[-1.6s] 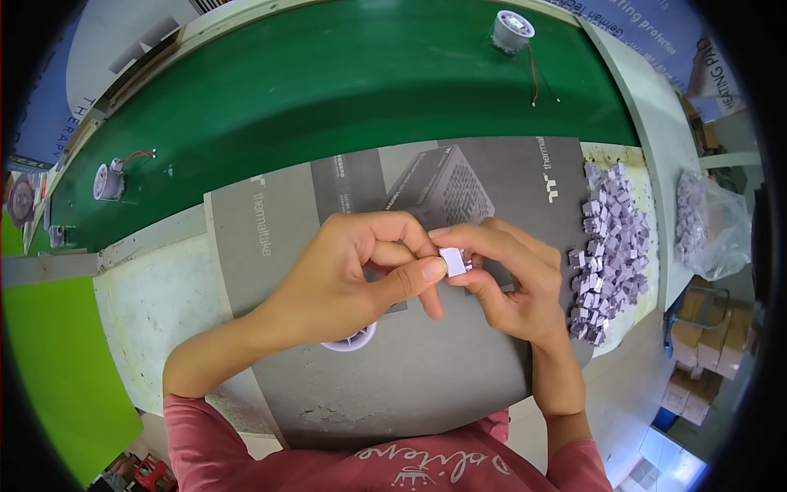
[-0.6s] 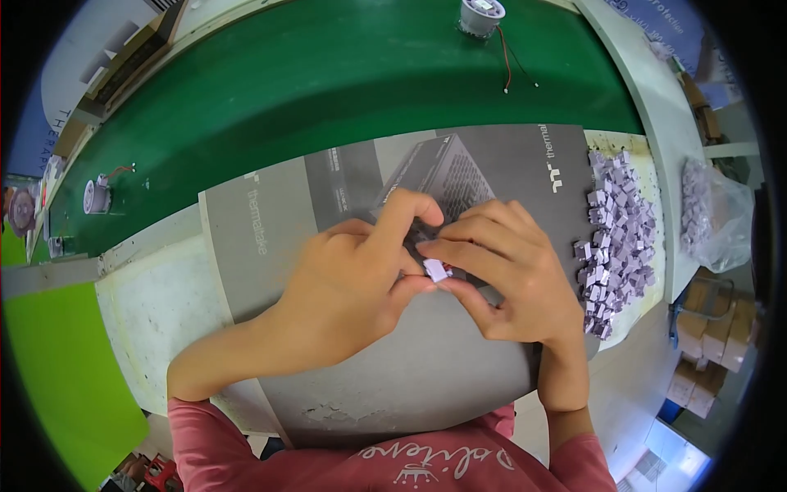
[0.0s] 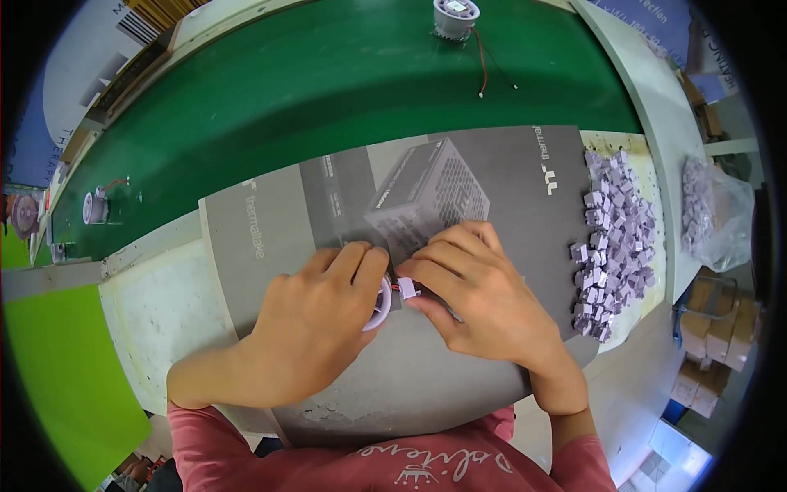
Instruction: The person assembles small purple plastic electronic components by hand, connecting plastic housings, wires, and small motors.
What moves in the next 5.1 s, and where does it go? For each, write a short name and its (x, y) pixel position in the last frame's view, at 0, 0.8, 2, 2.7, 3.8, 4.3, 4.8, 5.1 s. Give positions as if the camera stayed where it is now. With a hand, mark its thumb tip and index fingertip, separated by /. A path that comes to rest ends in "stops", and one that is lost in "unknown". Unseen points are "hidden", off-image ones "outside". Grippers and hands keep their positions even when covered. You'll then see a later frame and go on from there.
round purple motor housing with wires: (376, 303) (384, 256) (190, 121) (79, 206) stops
round purple motor housing with wires: (455, 17) (455, 17) hidden hidden (335, 329) stops
small purple plastic connector: (407, 288) (419, 259) hidden hidden hidden hidden hidden hidden
small purple plastic connector: hidden hidden hidden (622, 253) (509, 216) (475, 226) (473, 242) (474, 241)
left hand: (362, 321)/(375, 266) (401, 295)/(411, 220) (202, 142)/(189, 102) (347, 70)/(335, 31) (437, 265)/(443, 263) (431, 243)/(434, 244) (438, 251)/(440, 261) (438, 249)/(438, 261)
right hand: (418, 300)/(411, 278) (439, 271)/(410, 236) (569, 262)/(573, 233) (606, 278)/(624, 229) (532, 229)/(511, 183) (475, 250)/(480, 197) (473, 257)/(474, 225) (474, 257)/(473, 225)

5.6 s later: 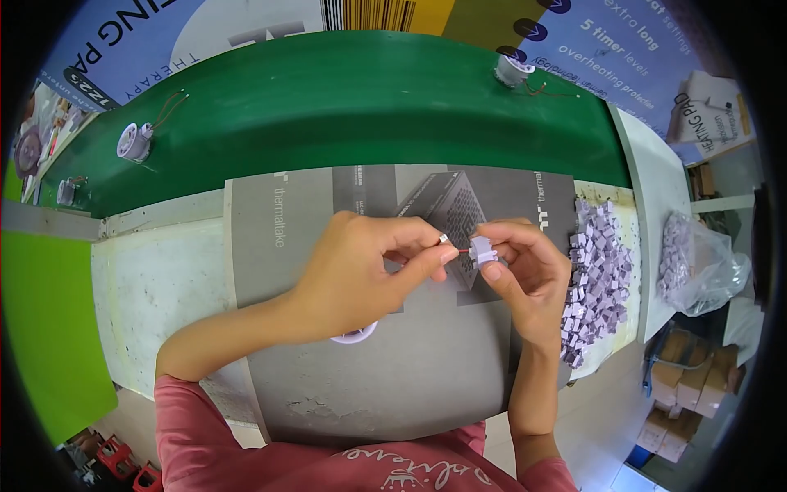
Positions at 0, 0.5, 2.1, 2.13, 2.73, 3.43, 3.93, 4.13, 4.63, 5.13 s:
round purple motor housing with wires: (353, 330) hidden hidden hidden hidden (424, 245) (424, 249) (421, 249) (417, 246) (424, 250)
small purple plastic connector: (482, 251) (467, 262) (428, 292) (427, 291) (446, 271) (468, 247) (466, 250) (462, 250) (453, 252) (464, 253)
left hand: (448, 257)/(446, 257) (444, 274)/(445, 279) (416, 326)/(410, 257) (410, 335)/(403, 263) (391, 320)/(404, 283) (420, 281)/(442, 221) (416, 287)/(448, 222) (413, 284)/(444, 220) (401, 288)/(438, 221) (417, 284)/(450, 223)
right hand: (482, 267)/(486, 229) (468, 273)/(471, 243) (434, 306)/(427, 279) (433, 305)/(426, 279) (441, 308)/(437, 280) (461, 259)/(468, 229) (462, 264)/(465, 235) (459, 264)/(462, 236) (457, 266)/(450, 242) (464, 264)/(458, 237)

